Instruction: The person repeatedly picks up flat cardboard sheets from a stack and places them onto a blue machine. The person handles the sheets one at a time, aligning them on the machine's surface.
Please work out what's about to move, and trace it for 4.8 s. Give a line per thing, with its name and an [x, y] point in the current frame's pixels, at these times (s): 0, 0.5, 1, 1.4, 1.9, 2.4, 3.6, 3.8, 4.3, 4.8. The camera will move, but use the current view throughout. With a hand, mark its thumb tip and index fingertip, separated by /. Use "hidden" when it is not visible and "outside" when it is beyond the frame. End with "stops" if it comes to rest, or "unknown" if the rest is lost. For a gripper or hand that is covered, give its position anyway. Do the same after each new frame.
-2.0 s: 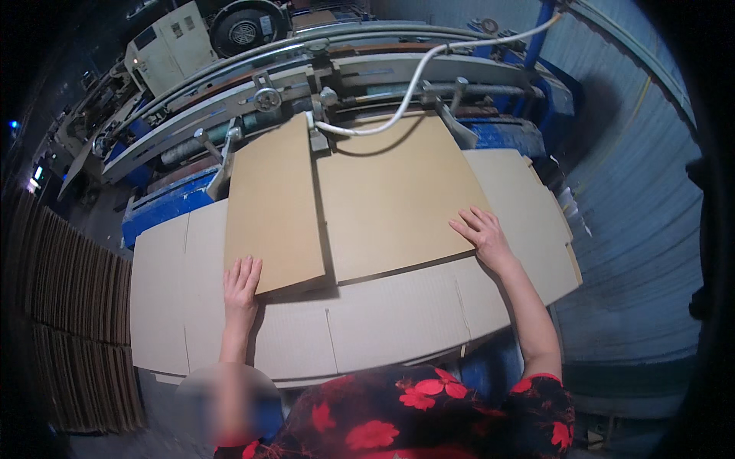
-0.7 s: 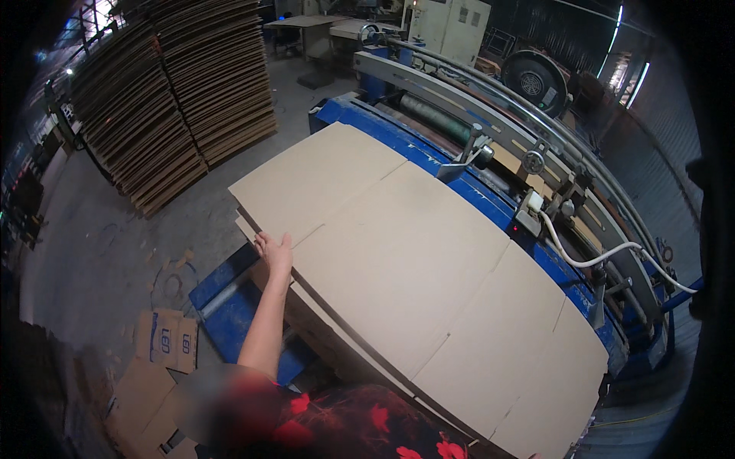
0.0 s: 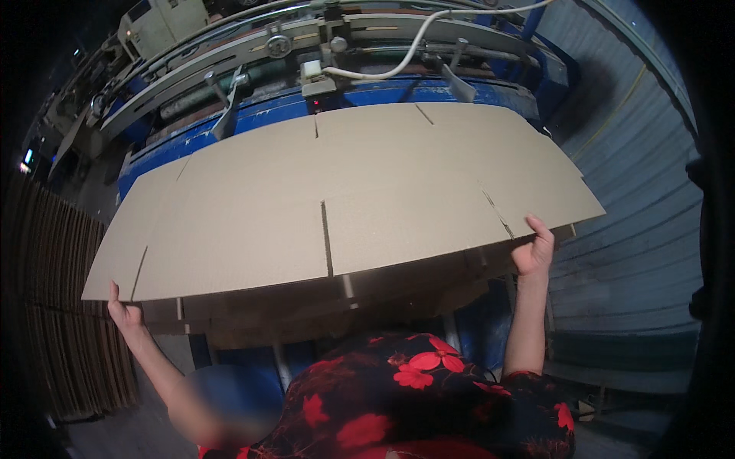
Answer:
flat cardboard sheet: [339, 189] [332, 221] [355, 146] [334, 98] [284, 63] [284, 63] hidden hidden hidden hidden
flat cardboard sheet: hidden [327, 204] [327, 204] [327, 204] [327, 204] [277, 232] [343, 209] [376, 177] [368, 102] [360, 50]
left hand: [110, 277]/[116, 269] [207, 319]/[198, 307] [256, 236]/[264, 208] [260, 166]/[271, 139] [202, 260]/[183, 247] [172, 311]/[171, 319] [210, 321]/[200, 306] [256, 276]/[252, 251] [253, 188]/[262, 165] [248, 169]/[244, 152]
right hand: [530, 217]/[532, 203] [511, 268]/[513, 244] [488, 196]/[470, 175] [461, 129]/[443, 114] [518, 175]/[523, 158] [551, 227]/[549, 226] [520, 264]/[519, 242] [494, 238]/[474, 218] [456, 152]/[438, 138] [460, 118]/[449, 101]

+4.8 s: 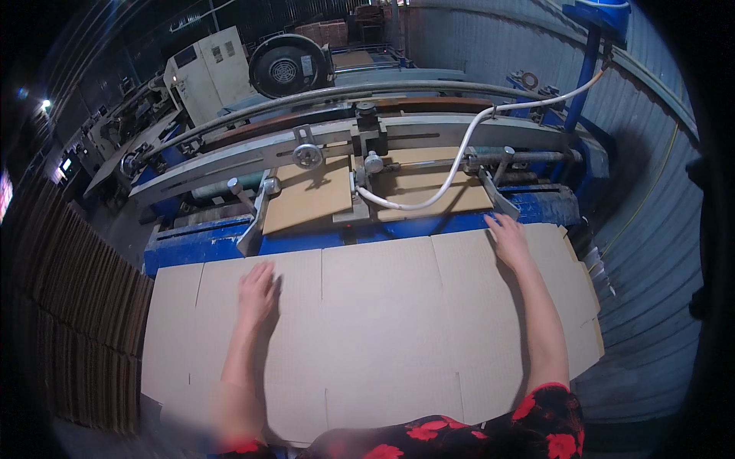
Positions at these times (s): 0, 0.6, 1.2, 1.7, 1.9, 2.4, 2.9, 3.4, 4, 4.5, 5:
flat cardboard sheet: [373, 327] [381, 343] [366, 357] [356, 377] [380, 345] [359, 250] [294, 194] [294, 194] hidden hidden hidden
flat cardboard sheet: hidden hidden hidden [556, 320] [556, 320] [556, 320] [556, 320] [306, 360] [334, 400] [356, 401] [387, 342]
left hand: [275, 283]/[271, 264] [169, 390]/[175, 390] [125, 357]/[133, 350] [232, 413]/[220, 395] [272, 389]/[276, 370] [283, 290]/[296, 264] [214, 347]/[193, 330] [171, 390]/[173, 390] [138, 376]/[142, 369] [215, 416]/[210, 405] [256, 384]/[261, 364]
right hand: [499, 238]/[489, 218] [556, 365]/[577, 364] [538, 376]/[548, 357] [522, 411]/[522, 391] [503, 376]/[484, 362] [487, 273]/[468, 256] [552, 307]/[559, 285] [585, 359]/[578, 359] [553, 383]/[560, 363] [544, 411]/[559, 389] [485, 379]/[466, 363]

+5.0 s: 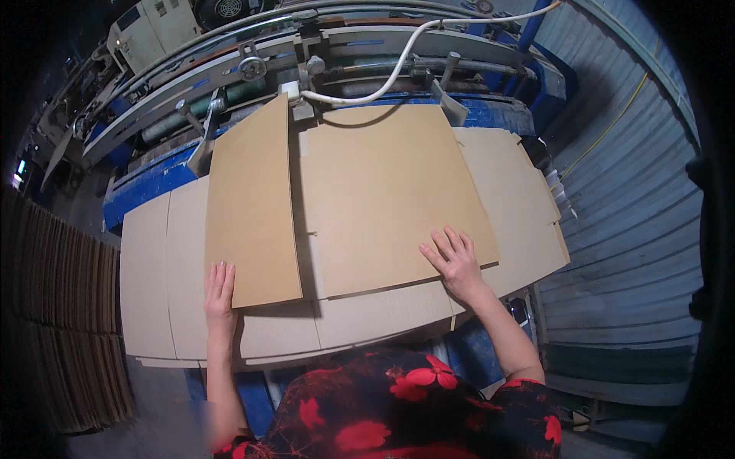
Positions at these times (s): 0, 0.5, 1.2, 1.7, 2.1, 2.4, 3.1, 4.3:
flat cardboard sheet: [345, 207] [334, 131] [288, 76] [288, 76] hidden hidden hidden hidden
flat cardboard sheet: [350, 316] [350, 316] [302, 234] [282, 249] [291, 251] [314, 276] [331, 252] [323, 103]
left hand: [228, 291]/[231, 265] [231, 218]/[239, 193] [166, 335]/[148, 340] [140, 343]/[142, 340] [103, 323]/[104, 313] [134, 365]/[129, 349] [188, 359]/[177, 346] [237, 176]/[240, 154]
right hand: [446, 261]/[424, 243] [430, 176]/[407, 161] [538, 246]/[557, 237] [533, 252]/[545, 248] [529, 250]/[527, 238] [533, 274]/[537, 254] [532, 288]/[541, 268] [453, 139]/[442, 123]

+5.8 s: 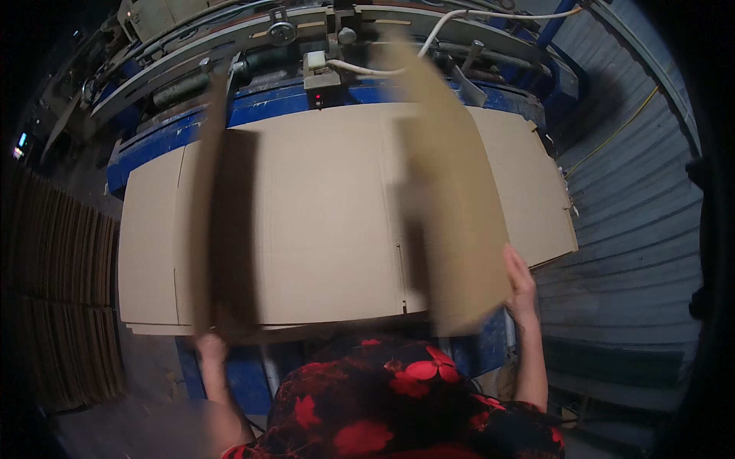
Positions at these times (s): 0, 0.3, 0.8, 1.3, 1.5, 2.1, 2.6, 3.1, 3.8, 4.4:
flat cardboard sheet: [339, 218] [366, 165] [344, 84] [308, 48] [308, 48] hidden hidden hidden hidden hidden
flat cardboard sheet: [528, 184] [528, 184] [528, 184] [528, 184] [313, 214] [277, 234] [326, 221] [356, 199] [342, 104] [328, 60]
flat cardboard sheet: hidden hidden hidden hidden hidden hidden hidden [181, 234] [181, 234] [311, 199]
left hand: [207, 308]/[190, 287] [243, 251]/[255, 220] [254, 152]/[267, 123] [168, 276]/[144, 269] [157, 313]/[148, 323] [146, 303]/[146, 303] [118, 296]/[123, 290] [252, 282]/[246, 257] [256, 160]/[269, 135] [173, 301]/[154, 304]
right hand: [506, 278]/[506, 253] [491, 224]/[472, 201] [457, 126]/[440, 112] [537, 209]/[550, 193] [544, 254]/[551, 254] [574, 236]/[574, 227] [550, 238]/[553, 224] [470, 256]/[451, 236] [438, 138]/[418, 122] [541, 235]/[559, 227]

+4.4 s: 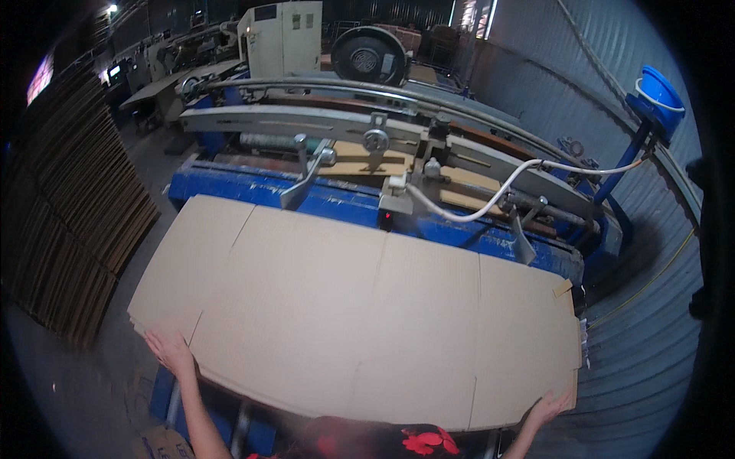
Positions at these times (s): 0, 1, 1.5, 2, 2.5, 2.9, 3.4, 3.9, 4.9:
flat cardboard sheet: [350, 316] [377, 345] [378, 340] [377, 355] [372, 354] [400, 314] [404, 252] [400, 185] hidden
flat cardboard sheet: hidden hidden hidden hidden [199, 294] [199, 294] [199, 294] [199, 294] [293, 337]
left hand: [179, 332]/[159, 323] [155, 313]/[156, 312] [160, 314]/[162, 316] [156, 310]/[160, 305] [243, 361]/[243, 342] [262, 317]/[280, 301] [293, 263]/[313, 247] [290, 250]/[292, 232] [120, 294]/[114, 280]
right hand: [551, 392]/[570, 386] [563, 401]/[567, 397] [550, 391]/[552, 382] [530, 421]/[542, 410] [478, 417]/[470, 398] [485, 373]/[475, 352] [493, 312]/[481, 290] [511, 285]/[510, 266] [536, 399]/[540, 393]

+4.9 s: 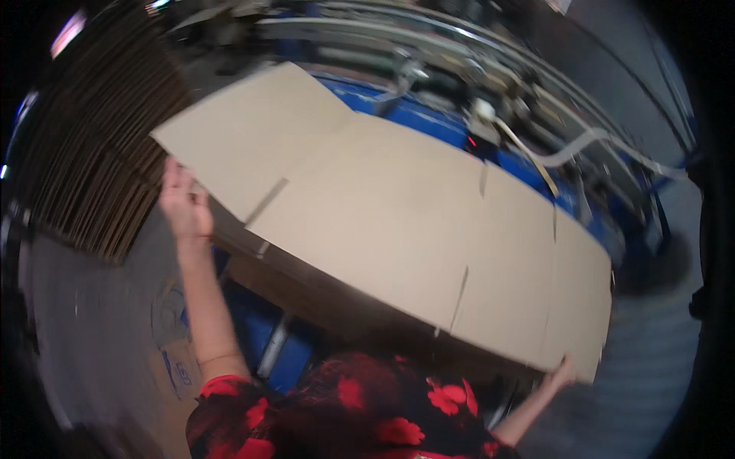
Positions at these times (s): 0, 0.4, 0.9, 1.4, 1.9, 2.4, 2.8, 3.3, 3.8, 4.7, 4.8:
flat cardboard sheet: [396, 224] [446, 248] [463, 248] [474, 219] [484, 189] [485, 138] [482, 104] hidden hidden hidden hidden
flat cardboard sheet: hidden hidden [400, 315] [400, 315] [400, 315] [400, 315] [400, 315] [386, 227] [439, 243] [448, 255] [456, 251]
left hand: [193, 176]/[184, 164] [210, 183]/[225, 180] [311, 242]/[317, 221] [345, 242]/[374, 226] [372, 215]/[389, 195] [411, 144]/[430, 129] [371, 161]/[376, 146] [243, 227]/[216, 240] [239, 223]/[219, 223] [298, 263]/[301, 243] [323, 259]/[334, 234]
right hand: [570, 352]/[573, 349] [555, 353]/[558, 346] [532, 359]/[536, 338] [551, 329]/[554, 309] [559, 299]/[560, 284] [570, 227]/[569, 212] [580, 263]/[586, 254] [565, 356]/[570, 360] [601, 368]/[606, 366] [527, 368]/[538, 349] [523, 358]/[527, 335]

